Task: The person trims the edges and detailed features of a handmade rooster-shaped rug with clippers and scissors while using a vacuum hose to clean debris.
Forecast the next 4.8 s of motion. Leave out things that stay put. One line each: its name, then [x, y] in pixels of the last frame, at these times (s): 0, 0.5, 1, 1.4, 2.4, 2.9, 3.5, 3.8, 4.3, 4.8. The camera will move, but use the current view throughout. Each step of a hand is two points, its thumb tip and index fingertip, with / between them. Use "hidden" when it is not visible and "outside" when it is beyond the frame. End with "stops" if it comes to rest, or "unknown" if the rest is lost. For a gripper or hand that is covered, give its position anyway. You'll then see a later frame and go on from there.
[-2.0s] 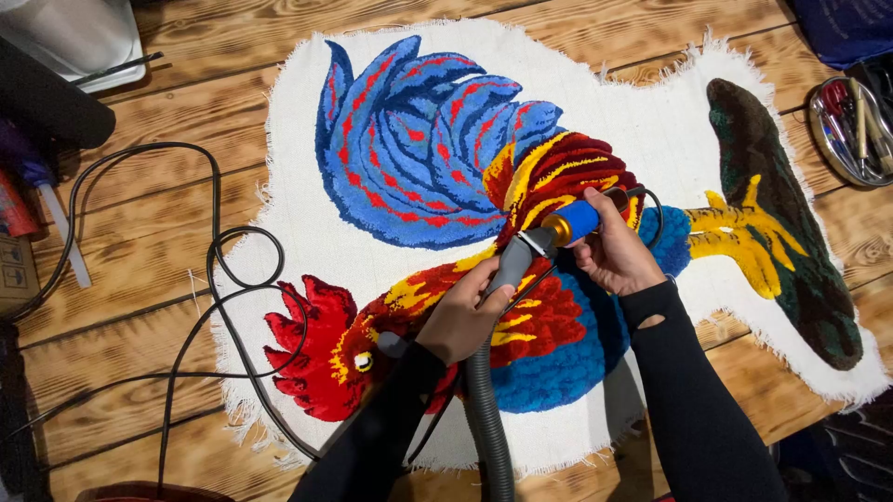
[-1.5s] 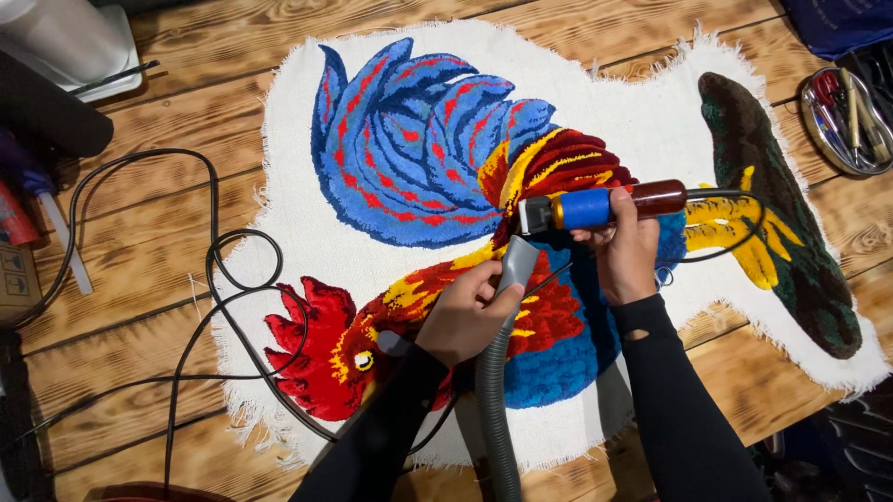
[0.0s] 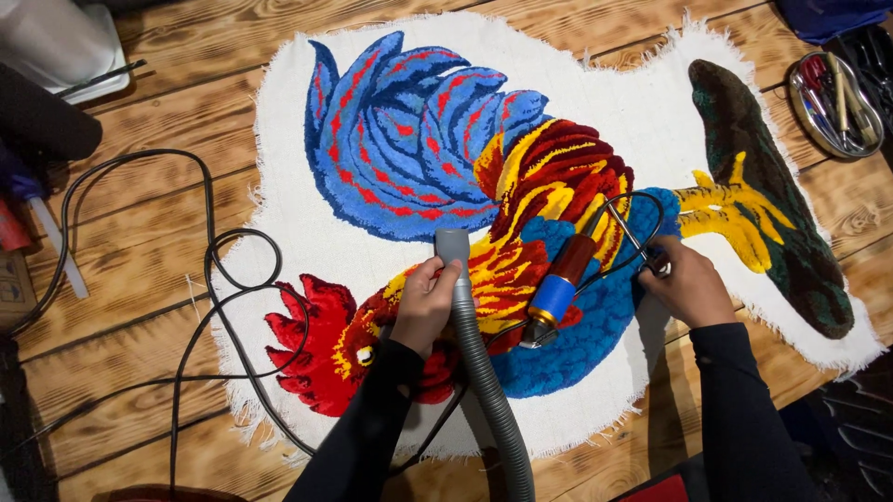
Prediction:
metal scissors: [633, 238] [657, 152] [515, 226] [511, 226] [509, 226] [513, 230] [507, 227] stops
gray ribbed vacuum hose: [476, 363] [501, 369] [504, 357] stops
left hand: [458, 264]/[465, 261] [464, 277]/[472, 297] [465, 274]/[476, 293] [465, 269]/[478, 286] [464, 269]/[476, 288] stops
right hand: [643, 272]/[651, 245] [683, 194]/[684, 188] [546, 235]/[535, 230] [541, 238]/[532, 232] [536, 234]/[530, 231] [542, 237]/[538, 234] [534, 234]/[530, 232] [537, 239]/[533, 235] [530, 236]/[524, 232] [531, 240]/[526, 233]

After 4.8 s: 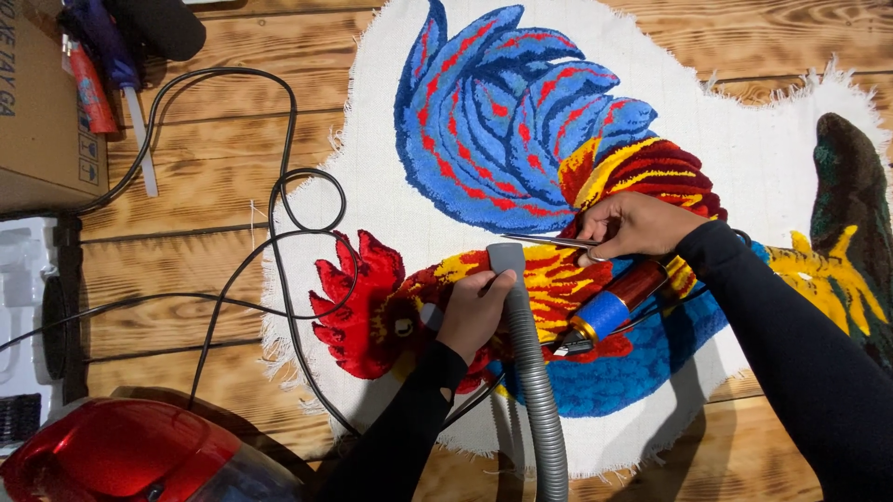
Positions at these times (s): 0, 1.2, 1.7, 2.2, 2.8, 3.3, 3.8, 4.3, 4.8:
gray ribbed vacuum hose: [532, 368] [529, 369] [531, 368] [531, 368] [532, 367] [507, 365] stops
left hand: [511, 272]/[514, 297] [508, 272]/[515, 293] [510, 273]/[517, 293] [510, 273]/[516, 295] [510, 273]/[514, 298] [485, 262]/[493, 287] [489, 263]/[498, 288] stops
right hand: [589, 260]/[585, 251] [584, 257]/[579, 251] [582, 265]/[578, 258] [578, 259]/[577, 255] [575, 261]/[574, 259] [573, 277]/[582, 270] [573, 279]/[585, 272] [570, 279]/[588, 272] [567, 286]/[598, 272]

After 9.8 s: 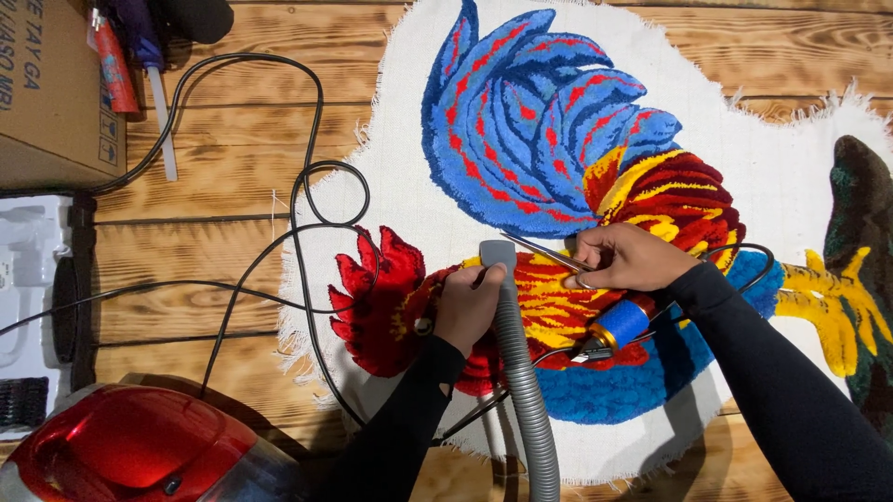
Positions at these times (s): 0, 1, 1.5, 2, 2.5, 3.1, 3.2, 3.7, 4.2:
right hand: [571, 287]/[599, 273] [572, 279]/[601, 264] [573, 279]/[596, 265] [579, 269]/[594, 264] [569, 277]/[591, 263] [578, 267]/[593, 261] [575, 276]/[593, 264] [575, 265]/[591, 259] [561, 281]/[587, 269]

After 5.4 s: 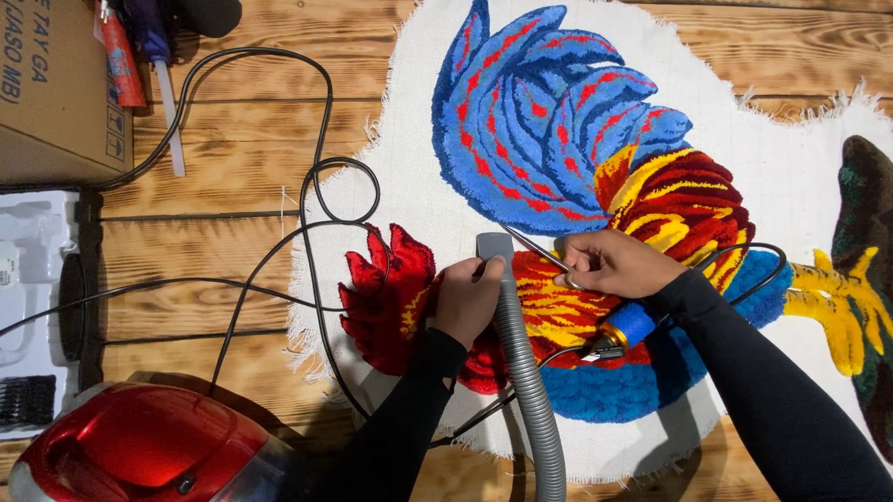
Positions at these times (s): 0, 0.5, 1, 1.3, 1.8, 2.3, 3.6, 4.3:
right hand: [561, 282]/[586, 274] [558, 283]/[587, 268] [560, 284]/[597, 264] stops

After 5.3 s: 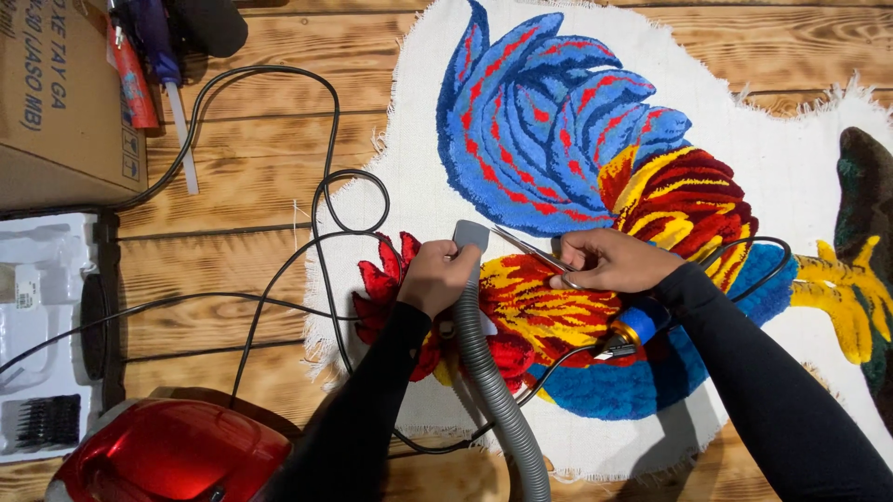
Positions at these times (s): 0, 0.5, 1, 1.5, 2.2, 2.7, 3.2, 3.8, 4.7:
right hand: [556, 284]/[586, 266] [562, 278]/[585, 268] [562, 276]/[580, 272] [558, 286]/[583, 273] [559, 282]/[579, 272] [557, 279]/[576, 272] [549, 281]/[571, 272] stops

